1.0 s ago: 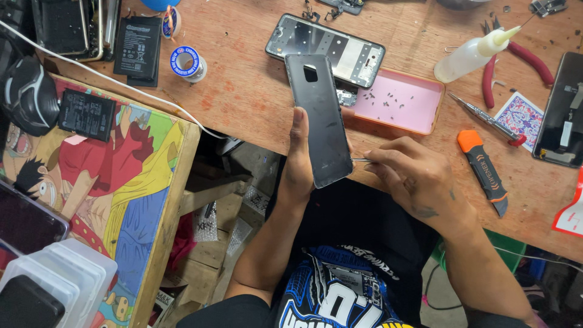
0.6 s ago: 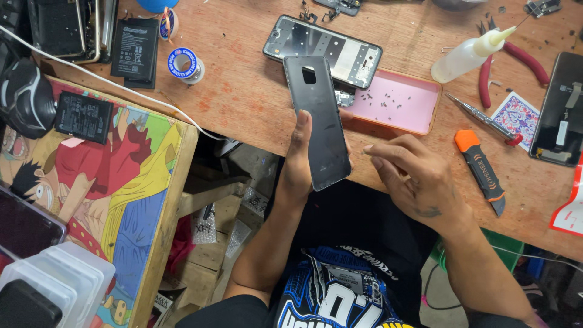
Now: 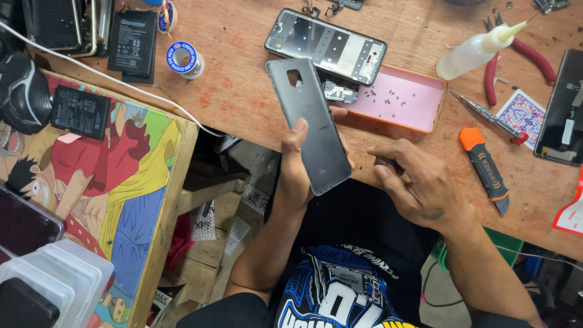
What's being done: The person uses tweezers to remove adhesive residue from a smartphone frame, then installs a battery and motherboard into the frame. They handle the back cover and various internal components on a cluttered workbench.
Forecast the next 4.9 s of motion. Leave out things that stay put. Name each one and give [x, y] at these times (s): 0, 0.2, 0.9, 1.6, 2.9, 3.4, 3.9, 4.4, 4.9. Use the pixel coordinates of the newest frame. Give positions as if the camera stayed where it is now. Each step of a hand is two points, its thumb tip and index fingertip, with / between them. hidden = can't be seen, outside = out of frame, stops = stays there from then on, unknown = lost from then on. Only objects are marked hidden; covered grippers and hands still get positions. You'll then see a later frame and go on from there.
metal tweezers: [388, 163] [369, 161] [360, 164] [362, 164] [367, 162] [367, 160] [359, 159] [358, 160] [353, 156]
right hand: [383, 167]/[375, 152] [378, 164]/[363, 149] [375, 171]/[359, 159] [367, 169]/[356, 157] [371, 166]/[361, 157] [374, 163]/[362, 153] [364, 176]/[358, 151] [369, 170]/[360, 154] [365, 165]/[356, 151]

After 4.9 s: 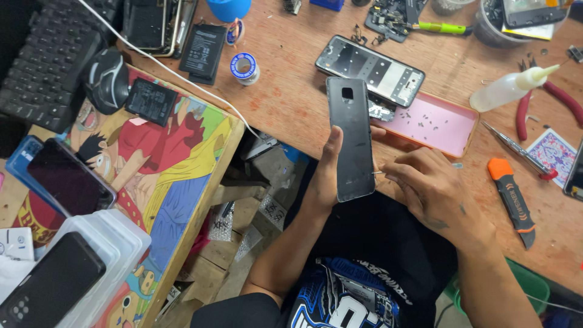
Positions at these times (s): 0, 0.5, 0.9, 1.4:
black phone back cover: [352, 139] [354, 138] [346, 139] [293, 152]
metal tweezers: [383, 172] [386, 172] [380, 171] [341, 177]
left hand: [330, 129]/[380, 134] [327, 126]/[386, 126] [316, 131]/[380, 125] [258, 150]/[324, 131]
right hand: [393, 182]/[386, 167] [395, 178]/[391, 166] [393, 178]/[384, 167] [343, 190]/[341, 180]

